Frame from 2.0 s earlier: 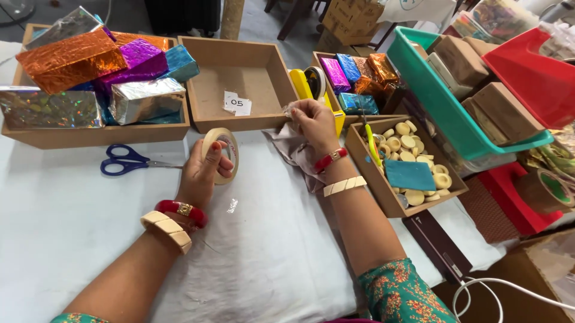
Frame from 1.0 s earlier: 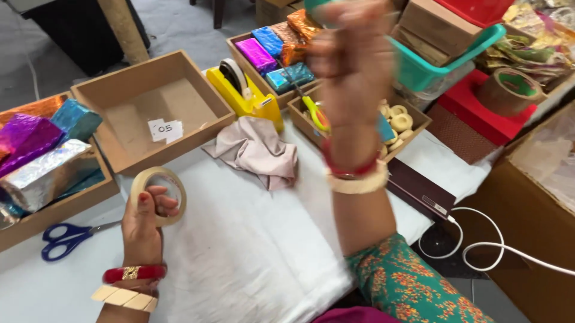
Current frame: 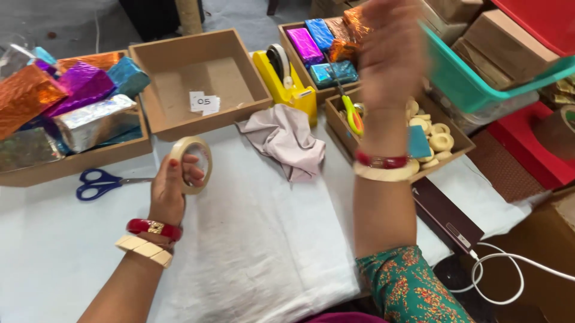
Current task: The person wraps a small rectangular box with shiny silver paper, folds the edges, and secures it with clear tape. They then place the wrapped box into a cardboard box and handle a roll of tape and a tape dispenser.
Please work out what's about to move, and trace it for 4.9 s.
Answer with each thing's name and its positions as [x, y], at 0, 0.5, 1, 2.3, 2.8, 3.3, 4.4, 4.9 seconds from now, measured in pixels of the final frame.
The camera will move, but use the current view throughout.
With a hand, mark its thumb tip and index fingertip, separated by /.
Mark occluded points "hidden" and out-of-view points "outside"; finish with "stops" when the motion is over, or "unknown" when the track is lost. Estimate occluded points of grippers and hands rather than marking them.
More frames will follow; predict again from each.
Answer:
cream-coloured roll of clear tape: [190, 165] [198, 156] [196, 156] [200, 159] hidden hidden [217, 157] [215, 162]
black plastic tape dispenser spool: [278, 63] [278, 63] [273, 63] [275, 69] [277, 57] hidden [211, 130] [210, 132]
used-up white tape ring: [284, 62] [284, 62] [280, 60] [274, 59] [280, 48] hidden [212, 128] [210, 130]
left hand: [169, 162]/[193, 159] [187, 163]/[207, 170] [187, 164]/[207, 171] [202, 161]/[192, 146] [291, 111]/[270, 71] [287, 110]/[264, 71] [191, 127]/[200, 122] [190, 129]/[199, 128]
right hand: [409, 27]/[402, 14] [280, 74]/[281, 44] [281, 73]/[302, 32] [268, 64]/[288, 39] [279, 63]/[288, 19] unknown

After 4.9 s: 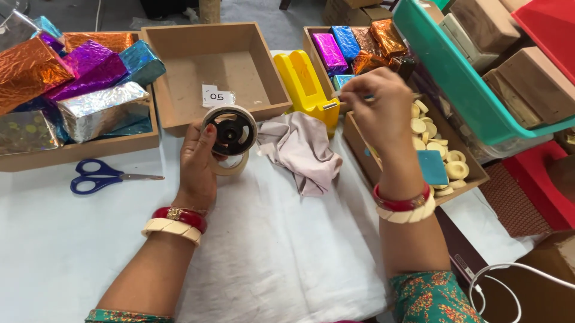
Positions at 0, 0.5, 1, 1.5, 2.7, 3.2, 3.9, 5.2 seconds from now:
cream-coloured roll of clear tape: [229, 161] [231, 161] [230, 162] [216, 161] stops
black plastic tape dispenser spool: [228, 131] [229, 133] [227, 136] [206, 157] [206, 157] [206, 157] [228, 139] [255, 143]
used-up white tape ring: [228, 129] [230, 133] [227, 136] [201, 160] [201, 160] [201, 160] [231, 142] [259, 135]
left hand: [208, 126]/[216, 125] [207, 129]/[213, 125] [211, 131]/[213, 126] [280, 155]/[273, 143] [294, 158]/[311, 144] [258, 142]/[295, 113] [233, 141]/[221, 115] [254, 149]/[247, 122]
right hand: [343, 96]/[344, 92] [523, 68]/[478, 98] [496, 61]/[481, 58] [297, 155]/[277, 136] [310, 154]/[313, 147] [270, 185]/[265, 115] [255, 162]/[252, 140] [265, 147]/[272, 130]

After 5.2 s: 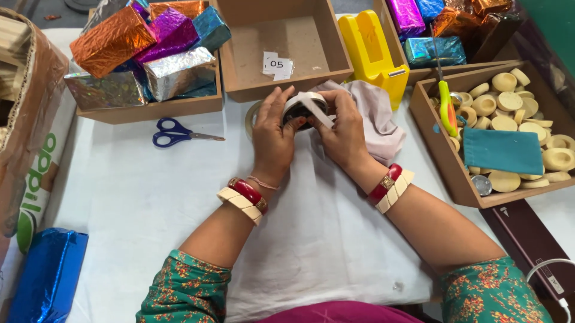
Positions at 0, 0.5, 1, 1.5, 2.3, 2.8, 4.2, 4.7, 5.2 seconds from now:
cream-coloured roll of clear tape: [255, 119] [255, 119] [255, 119] [255, 119] [276, 122] [300, 106] [303, 114] [296, 121] [294, 127]
black plastic tape dispenser spool: [300, 112] [311, 112] [319, 116] [304, 114] [308, 120] [302, 124] [304, 114] [311, 117] [304, 123]
used-up white tape ring: [304, 103] [317, 112] [370, 70] [492, 116] [500, 123] stops
left hand: [298, 118]/[292, 89] [294, 112]/[287, 86] [318, 133]/[311, 106] [303, 123]/[302, 99] [285, 150]/[276, 135] [278, 107]/[288, 110] [295, 122]/[289, 91] [290, 113]/[294, 102] [289, 112]/[296, 109]
right hand: [310, 117]/[318, 98] [319, 105]/[324, 91] [379, 75]/[377, 59] [501, 108]/[514, 58] [318, 120]/[317, 109] [315, 116]/[317, 109] [308, 132]/[320, 87] [305, 142]/[310, 110] [304, 145]/[298, 119]

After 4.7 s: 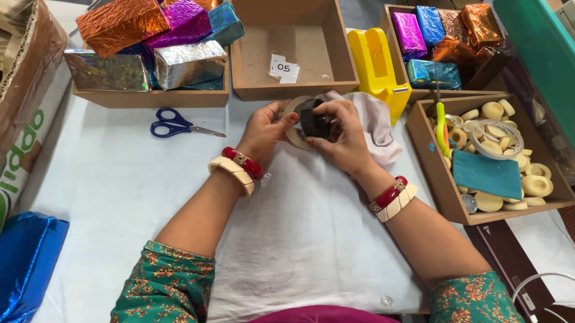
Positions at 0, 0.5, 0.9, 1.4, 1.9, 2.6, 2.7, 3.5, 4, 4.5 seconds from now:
cream-coloured roll of clear tape: [299, 122] [299, 127] [299, 129] [303, 109] [318, 117] [296, 132] [295, 127] [293, 132] [299, 135] [309, 138]
black plastic tape dispenser spool: [314, 119] [308, 124] [306, 127] [307, 118] [312, 126] [286, 139] [287, 131] [285, 136] [290, 139] [291, 139]
left hand: [295, 113]/[298, 104] [293, 112]/[298, 111] [297, 115]/[297, 114] [303, 129]/[299, 100] [301, 130]/[307, 101] [257, 88]/[275, 111] [247, 86]/[275, 109] [257, 86]/[275, 107] [294, 98]/[281, 112] [310, 108]/[292, 119]
right hand: [307, 143]/[315, 112] [306, 145]/[303, 119] [306, 146]/[299, 127] [330, 120]/[343, 89] [325, 132]/[328, 112] [297, 160]/[303, 130] [298, 154]/[305, 125] [284, 160]/[293, 133] [291, 153]/[303, 132] [292, 156]/[300, 129]

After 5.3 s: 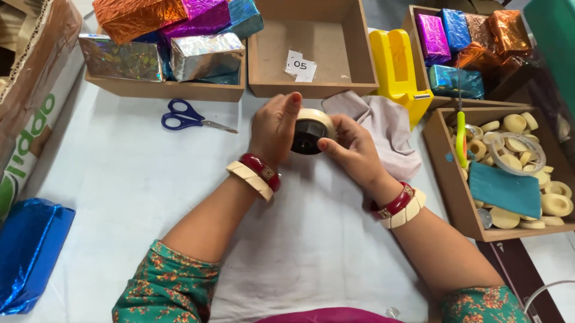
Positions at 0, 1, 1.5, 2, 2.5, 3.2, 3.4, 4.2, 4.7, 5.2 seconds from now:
cream-coloured roll of clear tape: [313, 124] [324, 115] [317, 113] [319, 123] [321, 128] [313, 143] hidden hidden hidden [337, 124]
black plastic tape dispenser spool: [307, 137] [323, 118] [316, 116] [317, 127] [316, 131] [312, 132] [313, 129] hidden hidden [334, 136]
left hand: [301, 99]/[299, 113] [313, 106]/[306, 95] [303, 101]/[303, 87] [311, 105]/[311, 104] [306, 93]/[314, 110] [324, 113]/[314, 116] [331, 125]/[315, 120] [344, 131]/[309, 137] [339, 124]/[312, 134] [335, 134]/[331, 107]
right hand: [319, 146]/[319, 130] [319, 148]/[325, 138] [322, 140]/[324, 145] [321, 146]/[321, 142] [319, 153]/[321, 148] [312, 151]/[323, 130] [314, 151]/[321, 126] [314, 162]/[322, 141] [311, 159]/[323, 137] [347, 129]/[349, 112]

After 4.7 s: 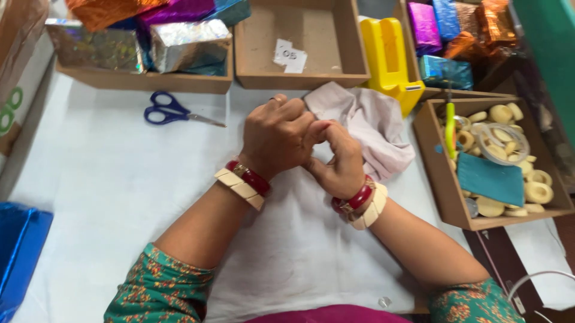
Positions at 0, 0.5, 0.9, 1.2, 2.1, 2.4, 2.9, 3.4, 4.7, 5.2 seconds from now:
cream-coloured roll of clear tape: hidden [326, 120] [325, 122] [327, 127] [329, 141] [327, 142] [325, 139] [302, 140] [301, 128] [311, 117]
black plastic tape dispenser spool: hidden [323, 132] [319, 133] [320, 128] [325, 130] [324, 131] [326, 129] [314, 121] [306, 130] [307, 127]
left hand: [329, 121]/[302, 131] [325, 131]/[320, 103] [318, 125]/[317, 107] [311, 122]/[309, 113] [317, 128]/[317, 119] [310, 126]/[319, 110] [312, 125]/[320, 107] [299, 109]/[294, 104] [302, 103]/[300, 104] [313, 129]/[301, 104]
right hand: [301, 157]/[313, 135] [336, 125]/[339, 108] [330, 127]/[338, 112] [331, 129]/[341, 120] [338, 129]/[347, 124] [333, 143]/[339, 121] [345, 120]/[332, 105] [329, 136]/[339, 115] [318, 139]/[325, 115] [325, 138]/[326, 111]

